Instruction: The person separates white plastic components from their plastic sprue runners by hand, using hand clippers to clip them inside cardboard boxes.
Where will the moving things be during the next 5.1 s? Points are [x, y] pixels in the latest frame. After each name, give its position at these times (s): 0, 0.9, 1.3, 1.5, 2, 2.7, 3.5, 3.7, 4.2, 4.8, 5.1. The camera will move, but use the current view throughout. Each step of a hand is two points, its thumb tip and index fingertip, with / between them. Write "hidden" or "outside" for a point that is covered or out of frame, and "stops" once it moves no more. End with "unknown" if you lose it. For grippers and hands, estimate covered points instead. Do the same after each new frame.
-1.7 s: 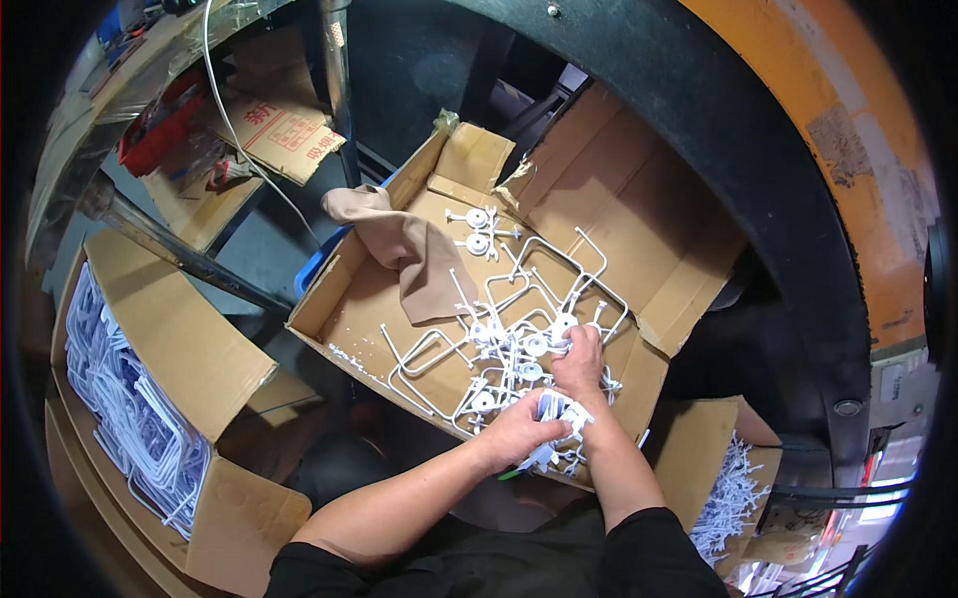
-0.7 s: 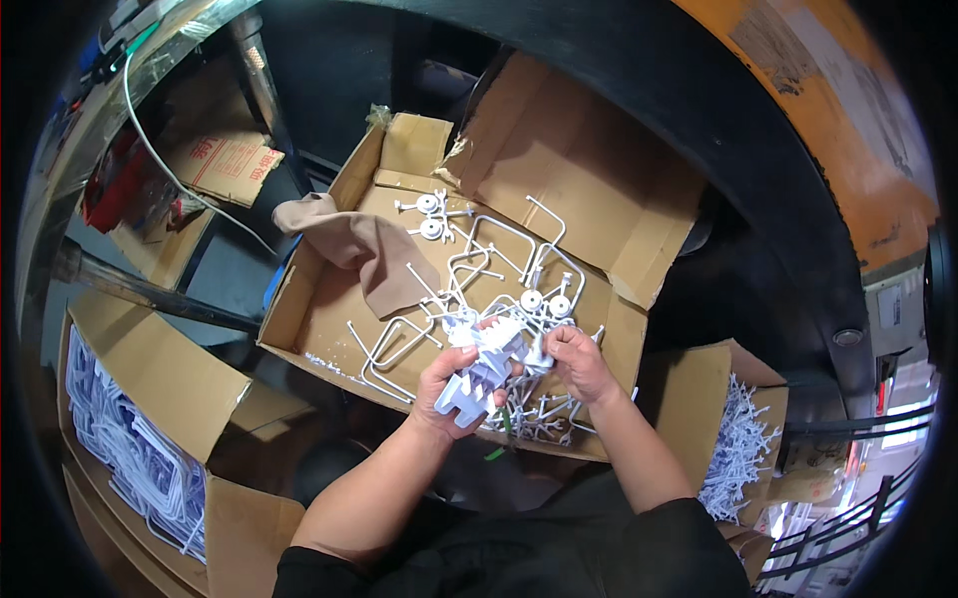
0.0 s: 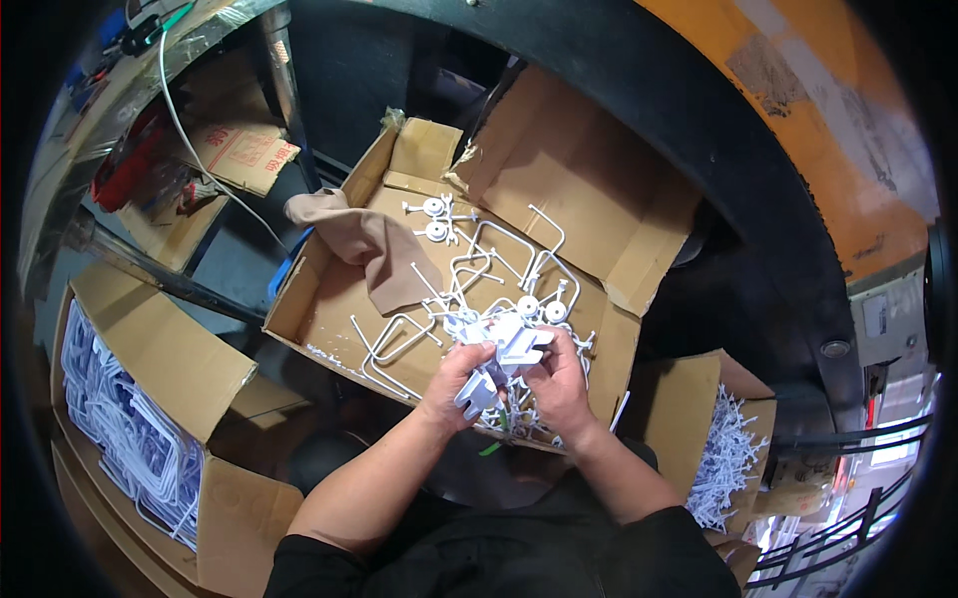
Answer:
bunch of white plastic clips: [485, 371] [515, 380] [582, 478] [602, 504] [658, 550] hidden hidden hidden hidden hidden hidden
left hand: [486, 346]/[499, 327] [497, 372]/[509, 325] [585, 484]/[592, 428] [607, 510]/[620, 460] [681, 566]/[693, 516] [617, 553]/[633, 525] [484, 509]/[485, 497] [464, 499]/[465, 487] [432, 443]/[430, 427] [430, 362]/[440, 344] [420, 317]/[431, 306]
right hand: [521, 365]/[532, 340] [542, 374]/[507, 355] [613, 469]/[585, 459] [630, 489]/[607, 486] [680, 542]/[672, 533] [700, 596]/[698, 585] unknown

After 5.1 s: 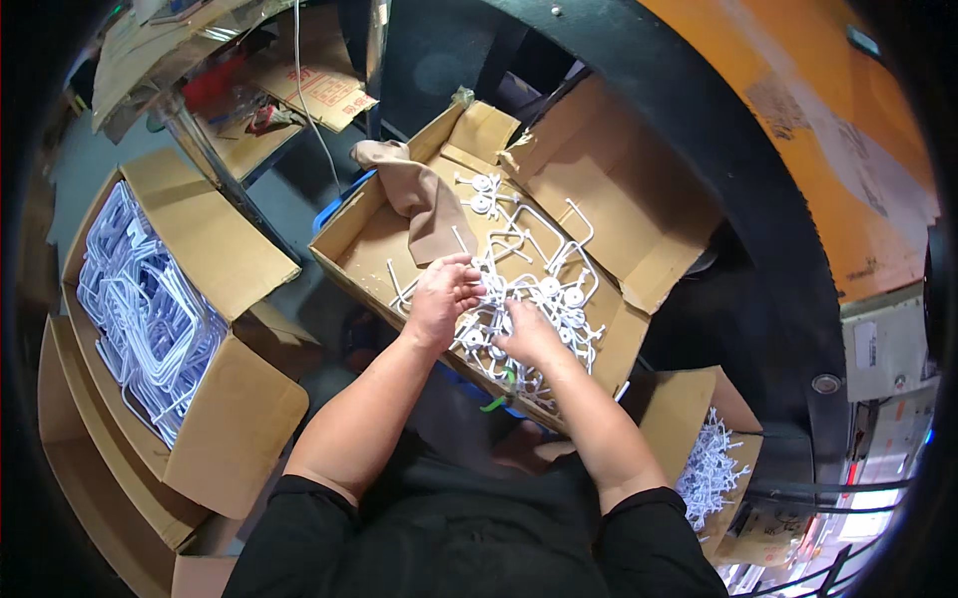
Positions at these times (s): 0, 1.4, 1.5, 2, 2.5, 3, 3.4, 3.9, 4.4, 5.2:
green-handled clippers: [501, 396] [499, 400] [497, 400] [506, 381] [482, 474] [526, 368] [506, 340] [553, 349] [588, 324] [514, 349]
white sprue with round hooks: hidden hidden hidden hidden [513, 312] [515, 303] [514, 301] [512, 296] [525, 290] [503, 317]
left hand: [457, 265]/[468, 259] [497, 279]/[502, 287] [484, 268]/[493, 284] [485, 261]/[487, 274] [492, 273]/[491, 283] [485, 266]/[493, 283] [486, 270]/[491, 281] [496, 268]/[489, 271] [521, 306]/[511, 269] [492, 280]/[501, 290]
right hand: [501, 337]/[510, 304] [496, 410]/[510, 371] [494, 410]/[508, 371] [503, 393]/[507, 373] [478, 503]/[451, 474] [509, 375]/[522, 347] [487, 351]/[492, 334] [532, 349]/[534, 339] [572, 326]/[570, 318] [510, 358]/[518, 328]

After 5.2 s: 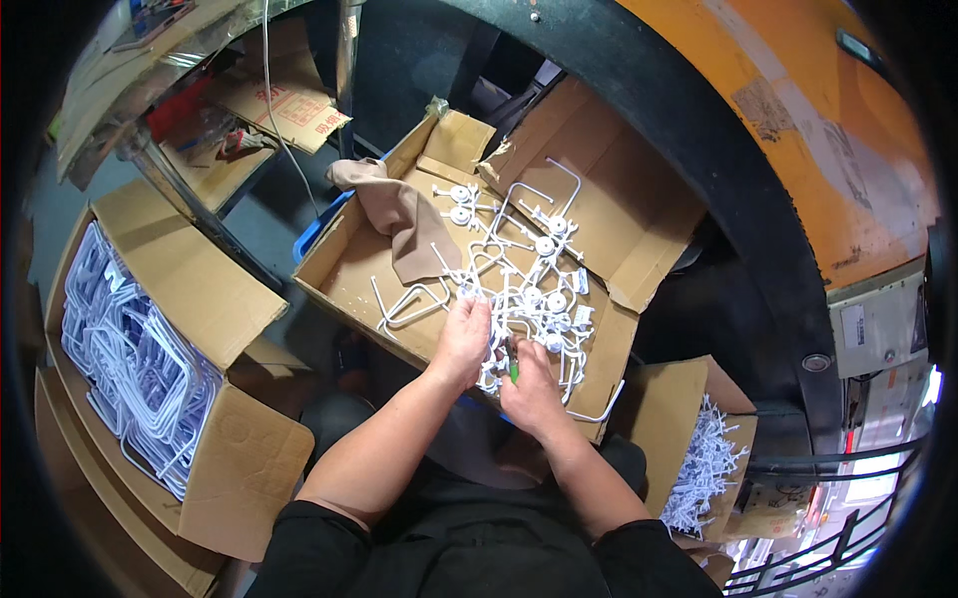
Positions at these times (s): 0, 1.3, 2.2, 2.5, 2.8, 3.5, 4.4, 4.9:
green-handled clippers: [512, 363] [515, 363] [528, 331] [563, 322] [555, 335] [624, 334] [615, 333] [608, 325]
white sprue with round hooks: hidden hidden [513, 290] [538, 309] [533, 300] [510, 319] [513, 300] hidden
white sprue with round hooks: hidden hidden hidden hidden hidden [601, 286] [586, 305] [567, 315]
left hand: [485, 296]/[494, 305] [483, 285]/[495, 292] [478, 290]/[476, 282] [488, 288]/[487, 279] [526, 308]/[519, 296] [493, 304]/[497, 308] [506, 296]/[503, 293] [510, 305]/[509, 298]
right hand: [509, 372]/[514, 341] [511, 372]/[513, 352] [520, 336]/[525, 324] [541, 330]/[543, 321] [541, 334]/[548, 319] [613, 322]/[618, 319] [595, 332]/[609, 318] [589, 320]/[599, 310]

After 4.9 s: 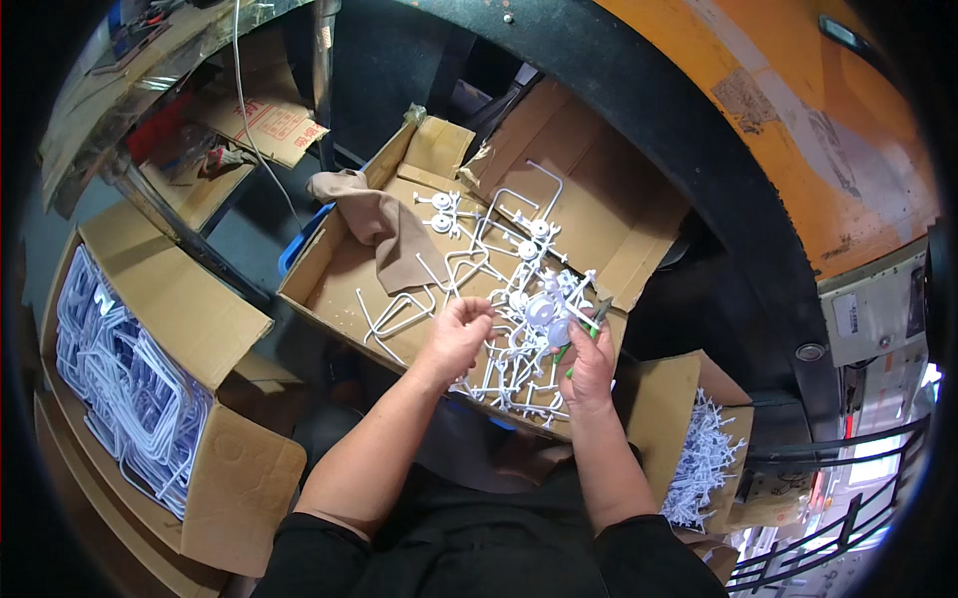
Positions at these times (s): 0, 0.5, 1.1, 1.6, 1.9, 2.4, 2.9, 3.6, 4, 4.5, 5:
green-handled clippers: [593, 326] [557, 332] [504, 361] [508, 358] [510, 360] [512, 361] [518, 352] [514, 359] hidden hidden hidden
white sprue with round hooks: [551, 318] [518, 325] [508, 316] [510, 323] [513, 327] [520, 330] [525, 331] [525, 335] [527, 338] [526, 340] hidden
bunch of round white hooks: hidden hidden [470, 355] [469, 363] [473, 363] [479, 363] [486, 363] [490, 368] [494, 369] [495, 371] [505, 372]
left hand: [493, 311]/[492, 304] [496, 309]/[498, 316] [477, 299]/[489, 314] [481, 301]/[491, 313] [484, 305]/[491, 316] [490, 306]/[500, 319] [496, 314]/[507, 324] [500, 318]/[508, 330] [503, 322]/[510, 335] [506, 324]/[514, 337] [514, 331]/[519, 344]
right hand: [573, 322]/[582, 311] [534, 337]/[546, 318] [499, 373]/[500, 335] [495, 368]/[494, 344] [500, 363]/[497, 351] [494, 363]/[499, 345] [499, 360]/[497, 333] [490, 361]/[496, 340] [492, 366]/[493, 346] [484, 374]/[486, 354] [481, 383]/[484, 360]

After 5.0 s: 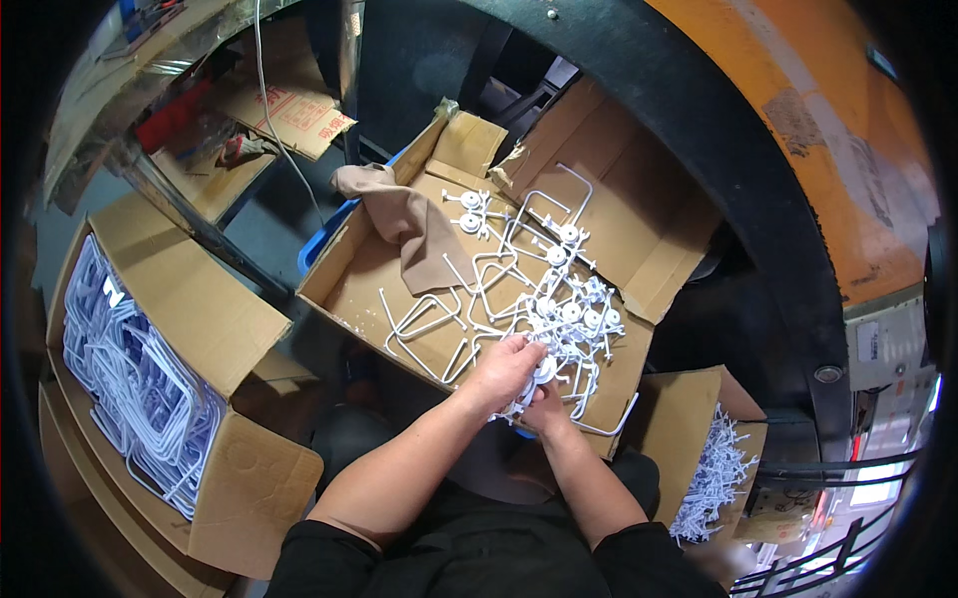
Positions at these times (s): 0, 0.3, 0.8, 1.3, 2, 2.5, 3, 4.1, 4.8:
green-handled clippers: hidden hidden hidden hidden [597, 373] [566, 436] [555, 429] [558, 437] [537, 448]
bunch of round white hooks: [531, 383] [544, 391] [538, 390] [514, 357] [504, 377] [418, 484] [205, 575] hidden hidden
left hand: [544, 342]/[548, 354] [554, 350]/[553, 363] [549, 353]/[550, 362] [507, 308]/[530, 317] [519, 327]/[529, 339] [412, 428]/[425, 452] [148, 541]/[163, 531] unknown
right hand: [504, 390]/[509, 367] [518, 383]/[511, 371] [497, 395]/[498, 370] [484, 389]/[481, 370] [580, 374]/[586, 356] [556, 443]/[555, 427] [545, 436]/[546, 421] [553, 444]/[552, 431] [533, 455]/[537, 436]

